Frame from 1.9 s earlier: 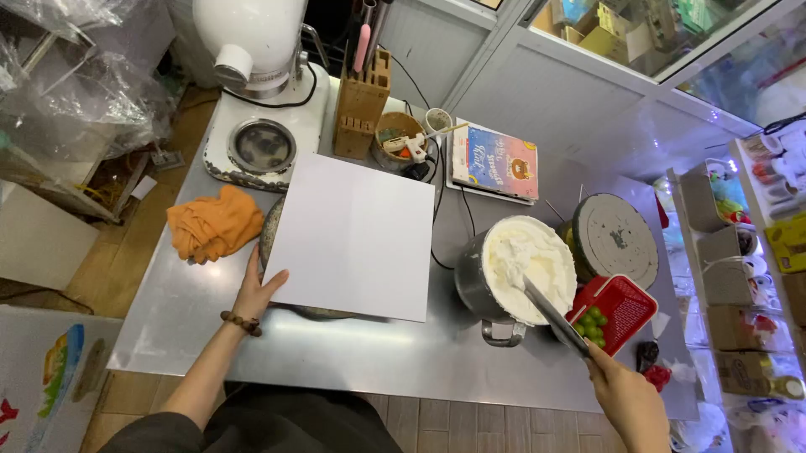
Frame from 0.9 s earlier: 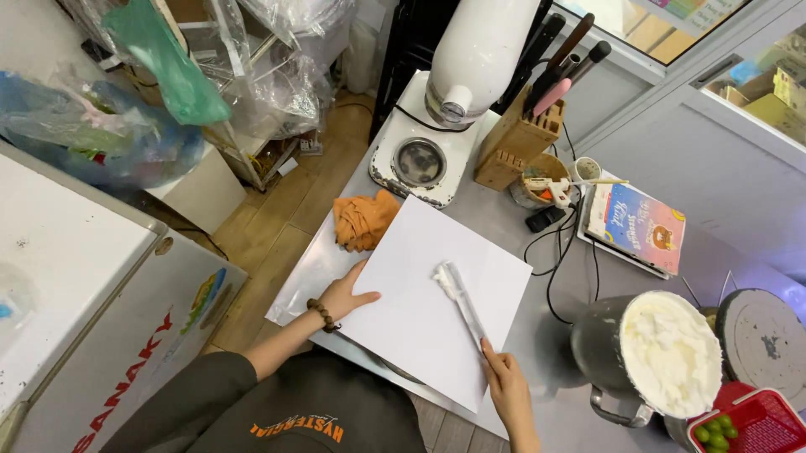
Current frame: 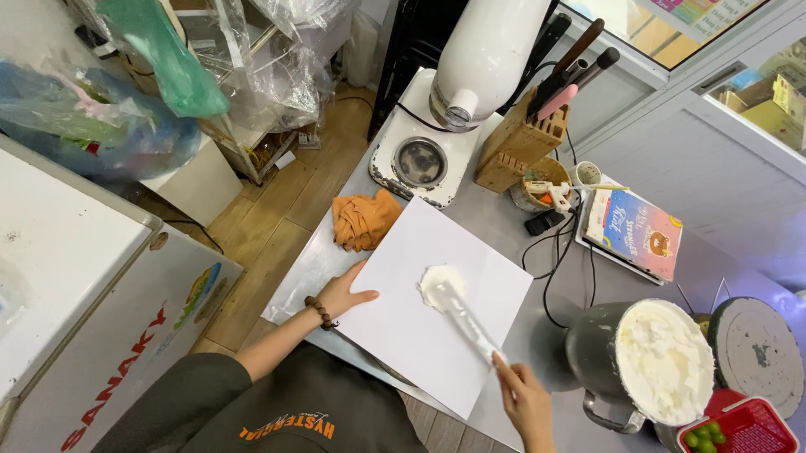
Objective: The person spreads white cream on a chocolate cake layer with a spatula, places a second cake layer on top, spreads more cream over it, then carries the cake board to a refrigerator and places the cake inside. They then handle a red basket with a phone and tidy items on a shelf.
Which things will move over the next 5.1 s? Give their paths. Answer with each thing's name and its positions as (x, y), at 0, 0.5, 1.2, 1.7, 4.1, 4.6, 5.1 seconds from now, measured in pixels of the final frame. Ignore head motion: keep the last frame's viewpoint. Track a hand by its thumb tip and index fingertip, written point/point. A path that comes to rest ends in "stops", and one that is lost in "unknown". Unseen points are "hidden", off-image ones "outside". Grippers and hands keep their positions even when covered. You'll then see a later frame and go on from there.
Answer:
metal spatula with pink handle: (474, 332) (478, 324) (479, 339) (476, 310) hidden hidden hidden
left hand: (376, 296)/(368, 260) (375, 294)/(367, 259) (376, 294)/(368, 259) (374, 295)/(366, 260) (74, 393)/(55, 386) outside outside
right hand: (500, 376)/(494, 355) (498, 370)/(497, 350) (506, 384)/(503, 363) (498, 352)/(494, 331) unknown

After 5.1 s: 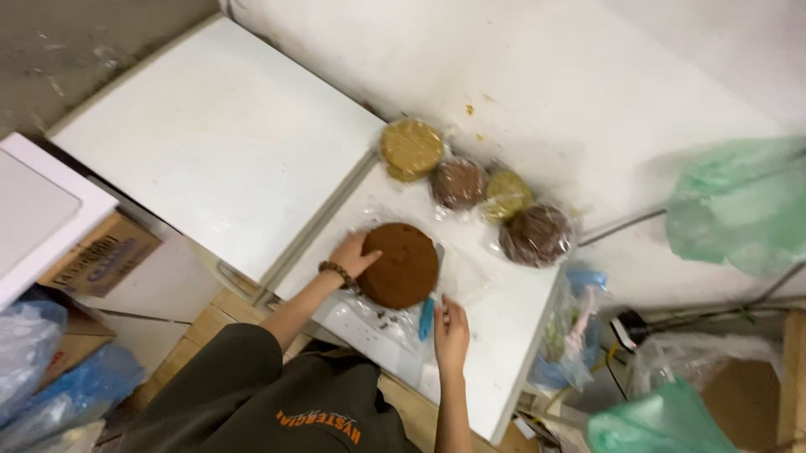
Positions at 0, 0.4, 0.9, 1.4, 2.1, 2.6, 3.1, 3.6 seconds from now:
round chocolate cake layer: (398, 264) (399, 270) (473, 388) outside outside outside outside outside
left hand: (379, 253)/(364, 226) (385, 256)/(371, 230) (468, 351)/(477, 334) outside outside outside outside outside
right hand: (440, 311)/(446, 301) (431, 282)/(440, 278) (495, 431)/(519, 431) outside outside outside outside outside

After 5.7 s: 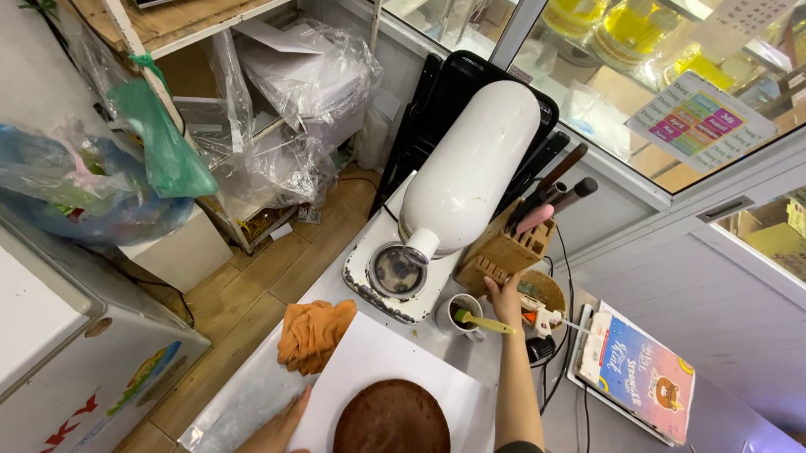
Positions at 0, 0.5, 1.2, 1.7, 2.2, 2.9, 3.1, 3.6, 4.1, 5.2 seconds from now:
white square cake board: (393, 396) (393, 396) (391, 408) (389, 422) (390, 428) (383, 432) (385, 436) (382, 433) (384, 423) (388, 426)
yellow-green pastry brush: (486, 323) (486, 323) (483, 316) (490, 310) (522, 316) (511, 324) (516, 352) outside (483, 384) (516, 324)
right hand: (487, 277)/(506, 270) (492, 318)/(512, 301) (478, 322)/(488, 307) (490, 307)/(492, 307) (524, 312)/(526, 312) (522, 322)/(522, 323) (529, 357)/(529, 358) outside (486, 375)/(486, 381) (527, 322)/(525, 323)

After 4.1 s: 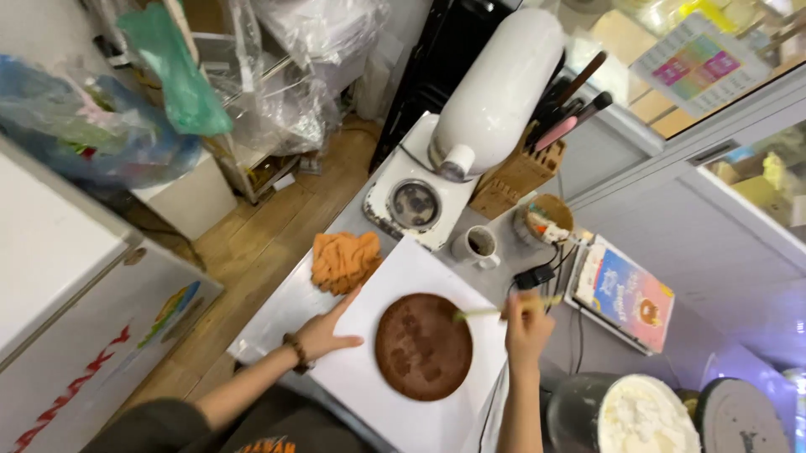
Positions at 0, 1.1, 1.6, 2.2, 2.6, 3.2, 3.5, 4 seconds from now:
metal spatula with pink handle: (504, 408) (504, 408) (504, 408) (504, 408) (504, 408) (498, 423) (495, 429) (491, 439)
yellow-green pastry brush: (501, 310) (529, 260) (480, 352) (432, 393) (461, 320) (524, 280) (511, 256) (511, 256)
right hand: (508, 297)/(507, 304) (542, 254)/(539, 257) (490, 354)/(490, 356) (440, 398)/(443, 398) (464, 319)/(464, 323) (529, 278)/(525, 284) (507, 278)/(522, 264) outside

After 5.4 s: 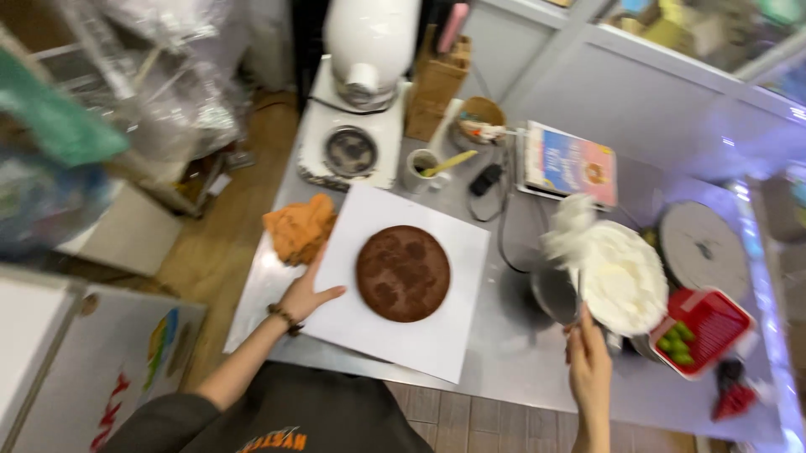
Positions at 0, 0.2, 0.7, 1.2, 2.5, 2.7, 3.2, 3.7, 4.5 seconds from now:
metal spatula with pink handle: (578, 287) (419, 294) (642, 294) (615, 326) (429, 279) (406, 307) (427, 292) (407, 288) (413, 309)
right hand: (572, 331)/(570, 317) (468, 344)/(460, 318) (671, 346)/(671, 330) (626, 352)/(622, 344) (475, 324)/(473, 307) (460, 343)/(452, 324) (468, 338)/(458, 317) (441, 337)/(442, 317) (462, 355)/(455, 336)

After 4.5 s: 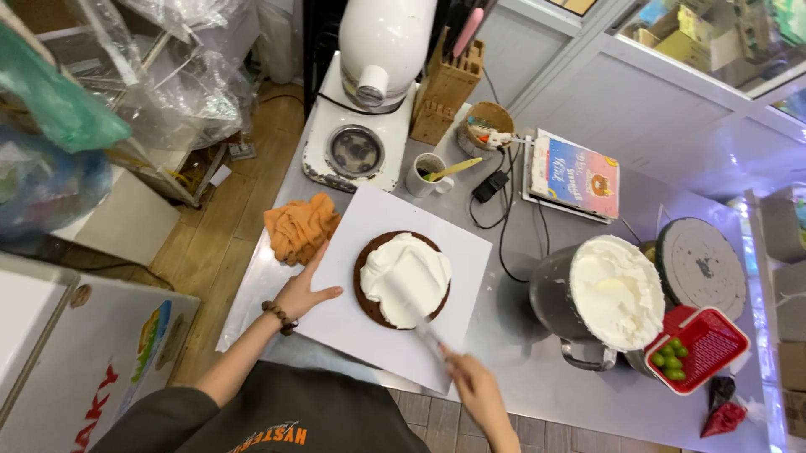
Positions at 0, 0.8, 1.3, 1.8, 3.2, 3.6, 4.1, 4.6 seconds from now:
metal spatula with pink handle: (417, 320) (620, 336) (573, 335) (465, 295) (418, 295) (440, 316) (435, 302) (627, 348)
right hand: (460, 365)/(454, 346) (635, 364)/(635, 348) (567, 362)/(571, 337) (486, 350)/(482, 324) (455, 333)/(447, 312) (469, 362)/(463, 342) (455, 357)/(454, 334) (643, 378)/(641, 358)

